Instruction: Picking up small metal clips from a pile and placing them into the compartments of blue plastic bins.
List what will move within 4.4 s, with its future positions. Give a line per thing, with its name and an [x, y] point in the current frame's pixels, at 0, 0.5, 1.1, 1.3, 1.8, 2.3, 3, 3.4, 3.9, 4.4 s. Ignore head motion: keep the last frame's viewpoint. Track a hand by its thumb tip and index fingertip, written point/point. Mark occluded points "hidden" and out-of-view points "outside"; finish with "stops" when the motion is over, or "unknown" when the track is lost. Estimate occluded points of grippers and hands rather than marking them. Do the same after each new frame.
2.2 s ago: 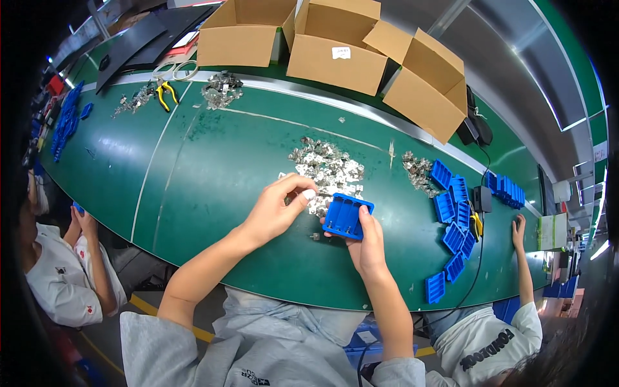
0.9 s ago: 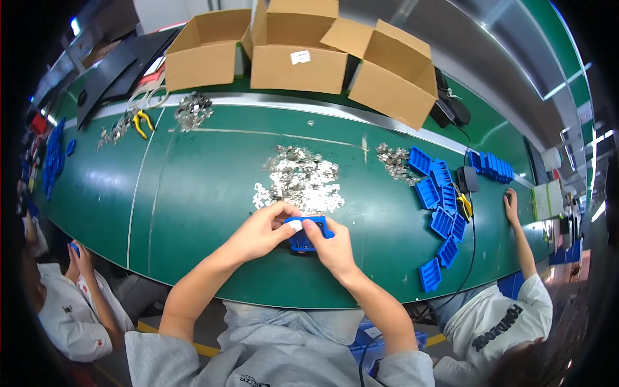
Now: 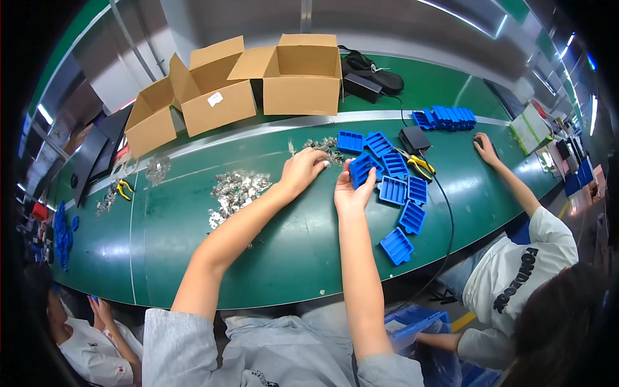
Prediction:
blue plastic compartment bin: [363, 170] [361, 167] [266, 211] [268, 211] [272, 213] [276, 213] [269, 224] [269, 224] [243, 271] [237, 280]
left hand: [325, 163]/[325, 158] [330, 164]/[330, 157] [243, 210]/[244, 204] [243, 213]/[245, 205] [248, 220]/[250, 210] [249, 224]/[250, 215] [242, 221]/[240, 212] [240, 219]/[238, 208] [277, 176]/[278, 171] [270, 199]/[274, 193]
right hand: [376, 167]/[360, 159] [372, 163]/[353, 157] [275, 194]/[261, 199] [278, 196]/[262, 201] [280, 200]/[268, 203] [279, 201]/[278, 198] [269, 210]/[267, 214] [270, 210]/[266, 216] [242, 271]/[236, 265] [236, 282]/[230, 273]

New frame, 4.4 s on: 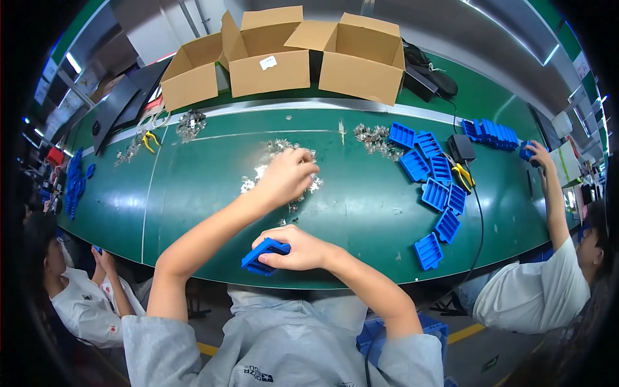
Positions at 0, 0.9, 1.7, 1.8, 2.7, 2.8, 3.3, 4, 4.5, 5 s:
blue plastic compartment bin: [263, 257] [265, 264] [318, 217] [322, 189] [327, 179] [327, 178] [324, 180] [296, 195] [296, 201] [295, 203]
small metal clip: hidden hidden [293, 258] [282, 267] [274, 271] [273, 271] hidden hidden hidden hidden
left hand: [309, 177]/[315, 171] [320, 187]/[322, 179] [287, 264]/[291, 250] [273, 253]/[285, 258] [277, 272]/[286, 291] [262, 262]/[271, 277] [281, 288]/[285, 271] [262, 173]/[266, 167] [272, 189]/[277, 182] [276, 193]/[281, 181]
right hand: [262, 260]/[256, 249] [260, 262]/[254, 259] [331, 194]/[301, 202] [333, 168]/[308, 173] [338, 163]/[319, 171] [338, 163]/[320, 170] [334, 165]/[316, 171] [303, 185]/[295, 187] [301, 189]/[293, 190] [300, 192]/[292, 194]

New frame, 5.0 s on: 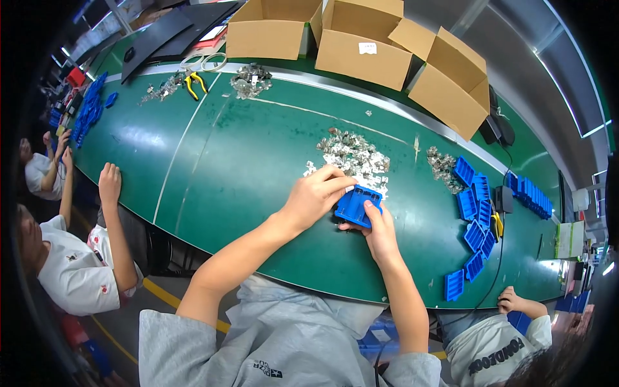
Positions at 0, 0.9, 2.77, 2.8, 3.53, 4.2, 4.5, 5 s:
blue plastic compartment bin: [358, 206] [362, 212] [355, 207] [354, 206] [168, 157] [161, 163] stops
blue plastic compartment bin: [454, 284] [454, 284] [454, 284] [454, 284] [431, 263] [354, 177] [362, 198] [379, 191]
left hand: [342, 190]/[354, 181] [351, 202]/[361, 197] [351, 196]/[353, 188] [348, 195]/[351, 186] [174, 152]/[169, 140] [342, 174]/[350, 160] [347, 193]/[358, 170] [319, 176]/[323, 164]
right hand: [369, 199]/[355, 195] [357, 223]/[369, 201] [350, 214]/[356, 196] [347, 213]/[352, 196] [423, 269]/[434, 261] [361, 210]/[384, 185] [368, 199]/[359, 192] [394, 188]/[384, 181]

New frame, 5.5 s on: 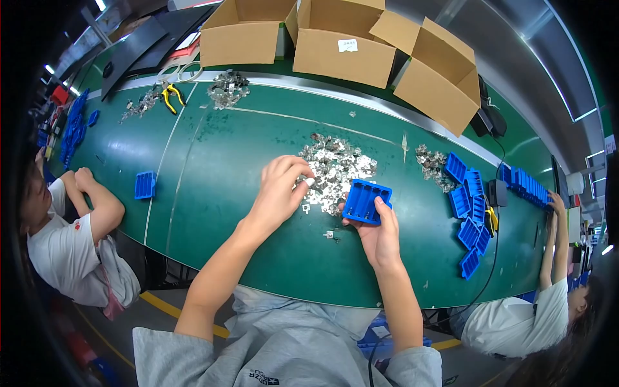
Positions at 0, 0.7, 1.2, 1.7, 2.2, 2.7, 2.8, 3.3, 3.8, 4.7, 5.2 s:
blue plastic compartment bin: [367, 202] [363, 205] [365, 206] [360, 206] [364, 205] [355, 210] [346, 210] [332, 219] [331, 221] [338, 236] [340, 235]
small metal clip: hidden hidden hidden [333, 204] [336, 202] [324, 203] [312, 192] hidden hidden hidden hidden
left hand: [305, 184]/[310, 175] [300, 174]/[301, 165] [304, 183]/[308, 174] [323, 204]/[332, 195] [329, 206]/[337, 194] [325, 199]/[328, 196] [317, 185]/[319, 182] [327, 206]/[333, 195] [328, 206]/[334, 195] [338, 223]/[347, 209] [330, 216]/[340, 202]
right hand: [382, 195]/[361, 188] [369, 200]/[356, 192] [372, 199]/[358, 191] [372, 199]/[348, 192] [374, 198]/[358, 192] [364, 204]/[358, 195] [365, 203]/[349, 196] [357, 210]/[333, 200] [355, 212]/[332, 200] [350, 216]/[340, 212] [340, 214]/[331, 214]

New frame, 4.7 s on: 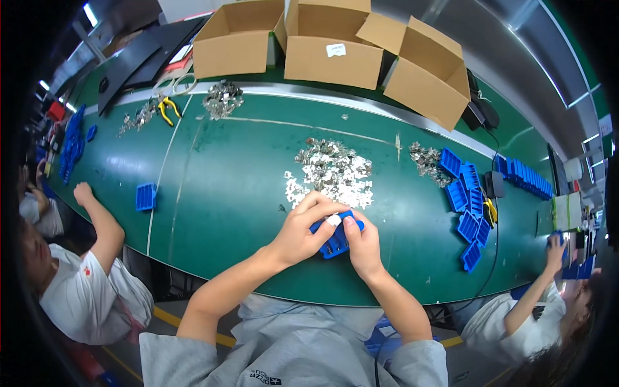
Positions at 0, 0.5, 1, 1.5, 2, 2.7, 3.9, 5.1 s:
blue plastic compartment bin: [337, 235] [330, 231] [334, 238] [331, 234] [333, 242] [343, 244] [341, 230] [337, 251]
small metal clip: hidden hidden hidden hidden hidden hidden [344, 215] [345, 231]
left hand: [336, 223]/[345, 208] [328, 216]/[337, 202] [328, 223]/[340, 208] [328, 227]/[341, 208] [329, 230]/[341, 213] [339, 249]/[343, 230] [330, 220]/[337, 211] [336, 233]/[338, 226]
right hand: [347, 215]/[338, 212] [338, 214]/[329, 215] [337, 219]/[330, 218] [337, 223]/[337, 208] [337, 226]/[338, 214] [336, 252]/[347, 227] [360, 216]/[341, 200] [347, 234]/[346, 227]

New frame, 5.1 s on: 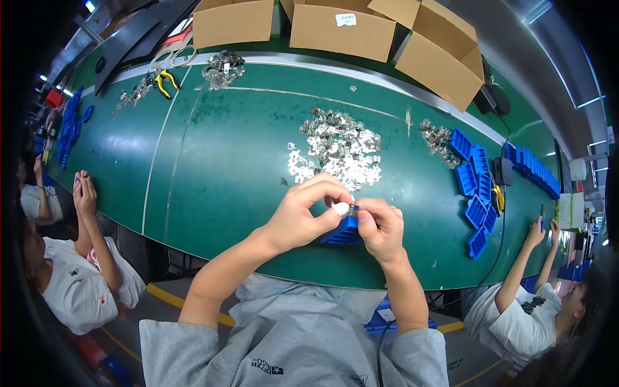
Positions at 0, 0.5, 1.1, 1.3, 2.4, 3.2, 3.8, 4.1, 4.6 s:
blue plastic compartment bin: [342, 230] [343, 235] [349, 215] [347, 198] [339, 199] [345, 205] [349, 207] [354, 185] [353, 191]
small metal clip: [352, 208] [352, 206] [336, 179] [334, 175] hidden hidden hidden hidden hidden
left hand: [343, 210]/[344, 203] [342, 207]/[346, 200] [332, 185]/[335, 174] [326, 177]/[328, 168] [331, 186]/[336, 176] [342, 196]/[351, 180] [340, 189]/[347, 173] [214, 94]/[213, 88] [215, 85]/[211, 85]
right hand: [354, 212]/[353, 204] [356, 208]/[352, 202] [384, 185]/[368, 178] [372, 181]/[355, 176] [350, 194]/[342, 178] [358, 193]/[353, 180] [366, 187]/[355, 180] [378, 176]/[353, 170] [374, 178]/[348, 174]

